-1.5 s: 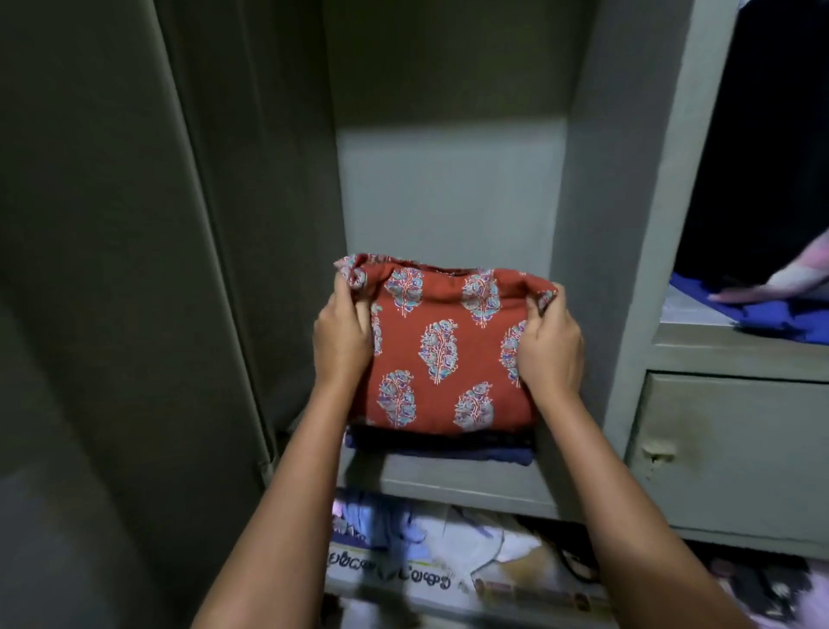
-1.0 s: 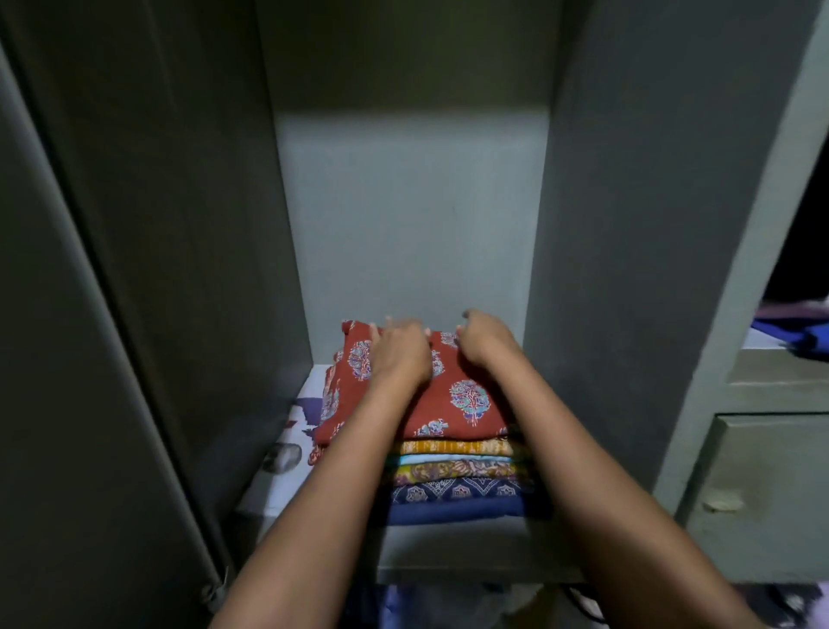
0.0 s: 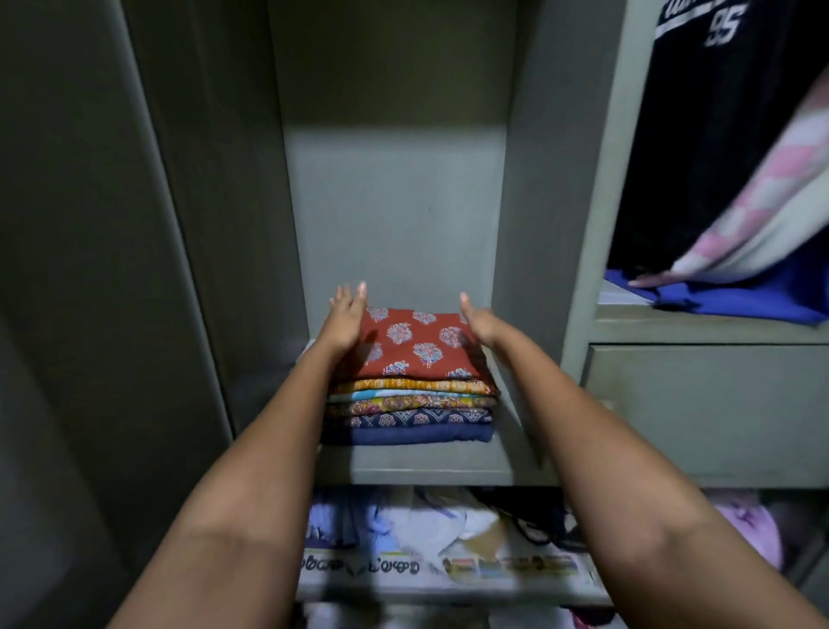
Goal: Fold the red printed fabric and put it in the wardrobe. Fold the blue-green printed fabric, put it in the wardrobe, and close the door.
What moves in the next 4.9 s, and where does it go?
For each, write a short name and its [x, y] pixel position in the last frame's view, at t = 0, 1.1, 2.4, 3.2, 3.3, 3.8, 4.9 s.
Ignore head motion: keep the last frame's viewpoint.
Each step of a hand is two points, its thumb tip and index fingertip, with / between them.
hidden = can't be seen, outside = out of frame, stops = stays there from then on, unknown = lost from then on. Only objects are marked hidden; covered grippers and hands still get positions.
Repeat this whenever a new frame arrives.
left hand: [374, 287]/[355, 287] outside unknown

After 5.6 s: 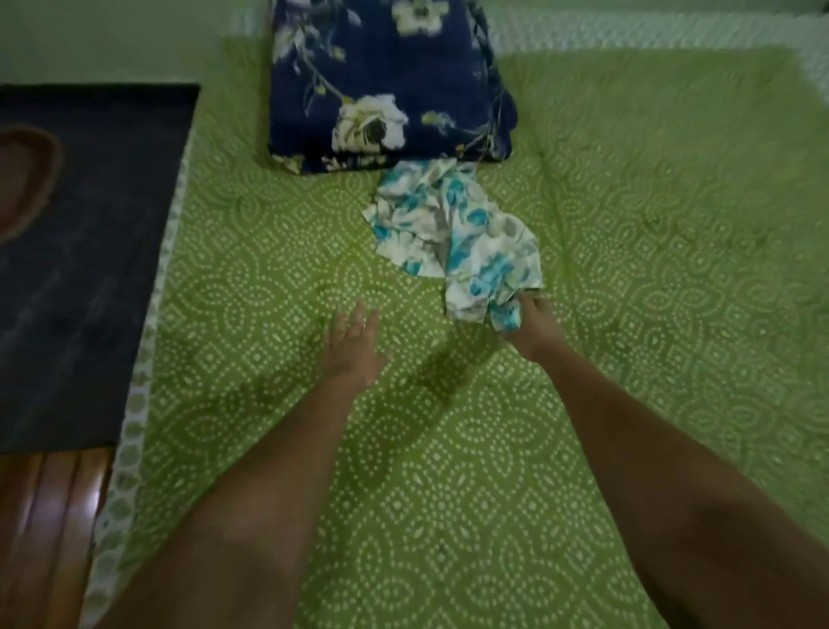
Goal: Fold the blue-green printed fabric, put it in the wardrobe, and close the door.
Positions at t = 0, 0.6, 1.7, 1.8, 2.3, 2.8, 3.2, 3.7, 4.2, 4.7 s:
blue-green floral garment: [456, 240] [436, 240] [517, 319] [514, 261] [368, 317] [476, 332] [417, 514] [424, 169] [484, 299] [438, 364]
left hand: [390, 347]/[371, 305] [395, 360]/[374, 280] unknown
right hand: [505, 331]/[517, 293] [445, 299]/[456, 304] unknown

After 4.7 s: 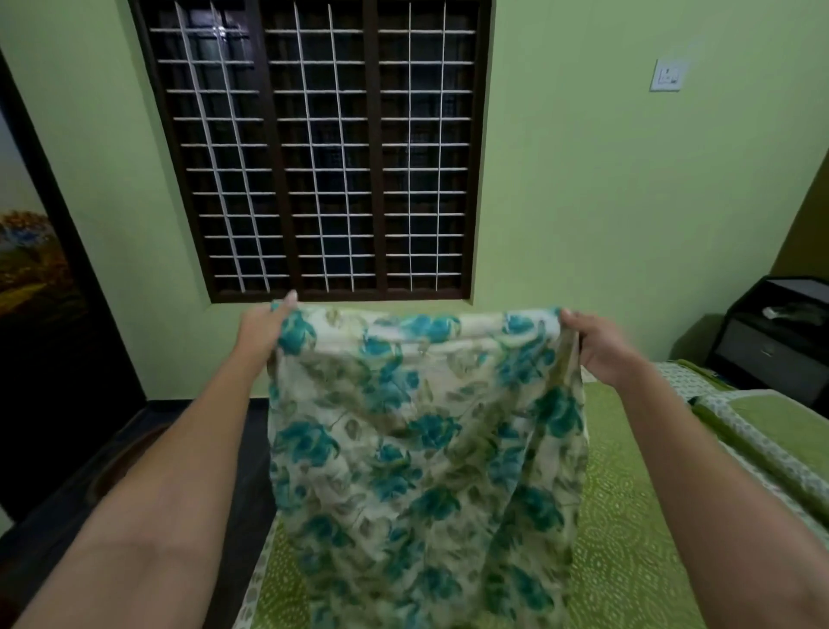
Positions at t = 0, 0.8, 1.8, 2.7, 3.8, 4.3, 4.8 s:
blue-green floral garment: [427, 467] [417, 517] [439, 372] [455, 404] [367, 461] [418, 519] [501, 622]
left hand: [297, 299]/[294, 326] [310, 422]/[308, 423] [222, 211]/[234, 221] [431, 231]/[432, 231] [332, 304]/[325, 303] [366, 385]/[361, 385] [388, 459]/[395, 455]
right hand: [559, 316]/[548, 327] [531, 412]/[534, 408] [665, 233]/[643, 245] [475, 239]/[477, 260] [429, 345]/[447, 348] [515, 420]/[529, 419] [612, 498]/[631, 486]

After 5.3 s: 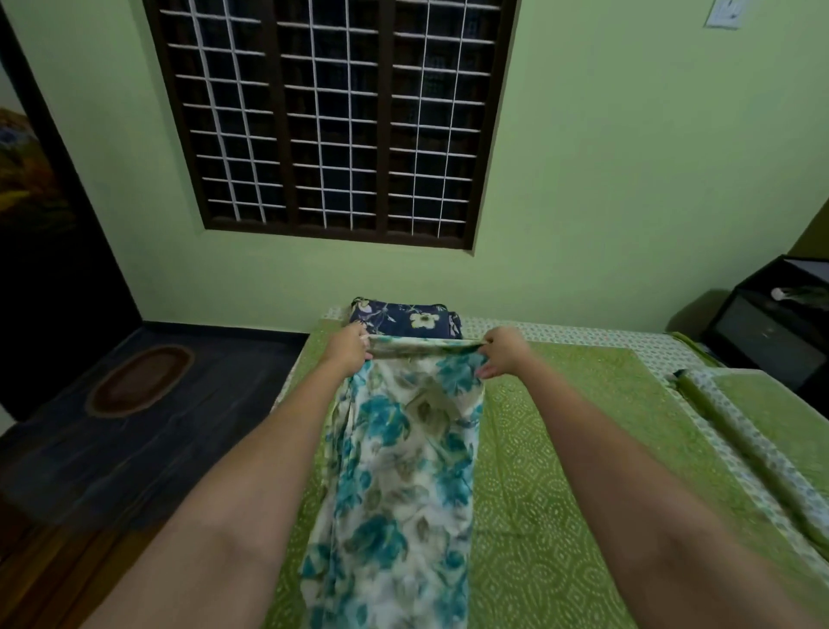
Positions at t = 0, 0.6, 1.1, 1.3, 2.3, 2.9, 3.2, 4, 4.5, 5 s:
blue-green floral garment: [399, 486] [406, 376] [403, 484] [402, 487] [401, 510] [399, 601] [399, 601] [399, 601] [401, 604] [398, 597]
left hand: [357, 337]/[365, 340] [368, 401]/[373, 396] [369, 608]/[374, 600] [368, 622]/[370, 621] outside outside [405, 537]/[399, 509] [413, 516]/[405, 493] [338, 531]/[327, 554] [291, 532]/[285, 538]
right hand: [471, 342]/[480, 345] [475, 405]/[470, 402] [452, 603]/[446, 595] outside outside outside [424, 531]/[424, 510] [423, 520]/[430, 499] [415, 585]/[411, 555] [410, 587]/[413, 560]

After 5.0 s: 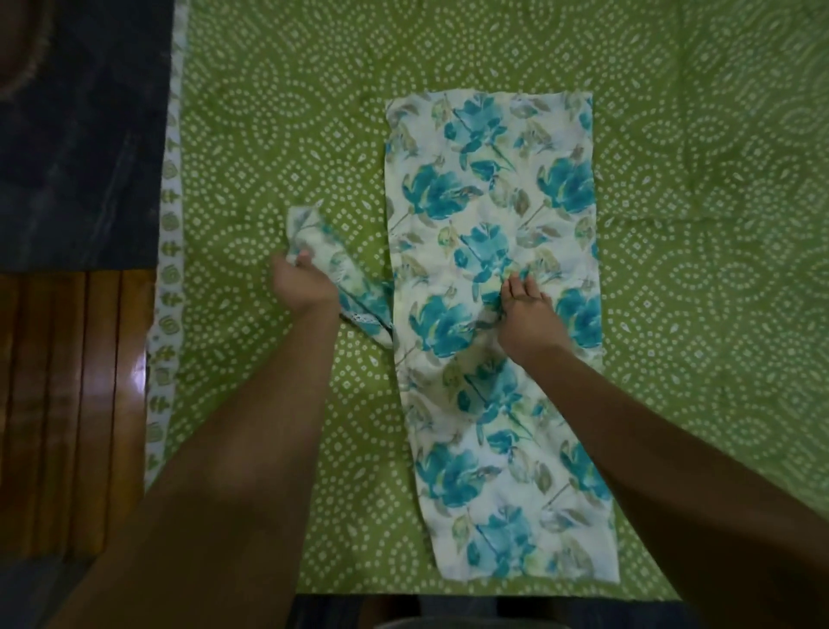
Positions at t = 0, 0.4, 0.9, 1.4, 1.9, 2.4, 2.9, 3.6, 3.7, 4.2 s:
blue-green floral garment: [492, 331] [486, 330] [454, 326] [454, 326] [472, 327] [491, 321] [494, 318] [496, 320] [497, 322] [492, 316]
left hand: [291, 256]/[286, 263] [257, 313]/[244, 321] [240, 367]/[218, 321] [195, 386]/[192, 379] [371, 297]/[386, 291] [426, 260]/[407, 242] [441, 230]/[409, 226] [404, 211]/[413, 208] [412, 223]/[411, 217] [420, 226]/[396, 234]
right hand: [511, 315]/[510, 274] [417, 320]/[424, 297] [342, 396]/[323, 367] [315, 375]/[330, 345] [422, 296]/[430, 297] [464, 304]/[468, 299] [425, 273]/[440, 256] [470, 246]/[486, 238] [474, 245]/[483, 241] [467, 251]/[468, 240]

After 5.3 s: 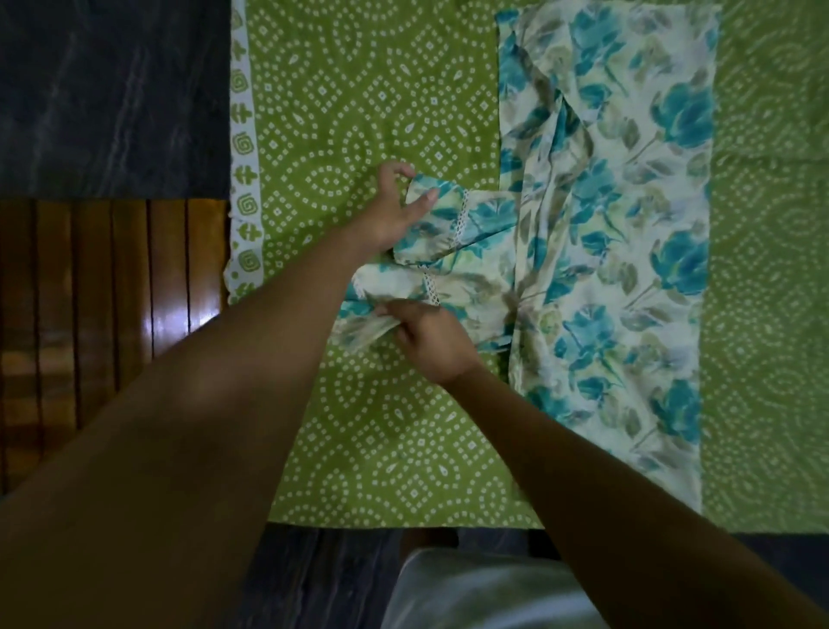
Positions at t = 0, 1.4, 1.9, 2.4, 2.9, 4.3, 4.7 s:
blue-green floral garment: [589, 259] [590, 273] [591, 270] [589, 275] [592, 252] [581, 274] [581, 274]
left hand: [436, 199]/[415, 183] [324, 317]/[330, 340] [456, 239]/[456, 234] [596, 86]/[539, 123] outside [592, 200]/[585, 146] [397, 239]/[332, 243]
right hand: [402, 317]/[380, 309] [471, 246]/[472, 212] [516, 202]/[547, 183] [615, 126]/[608, 126] [556, 103]/[556, 75] [639, 174]/[671, 139] [562, 254]/[586, 211]

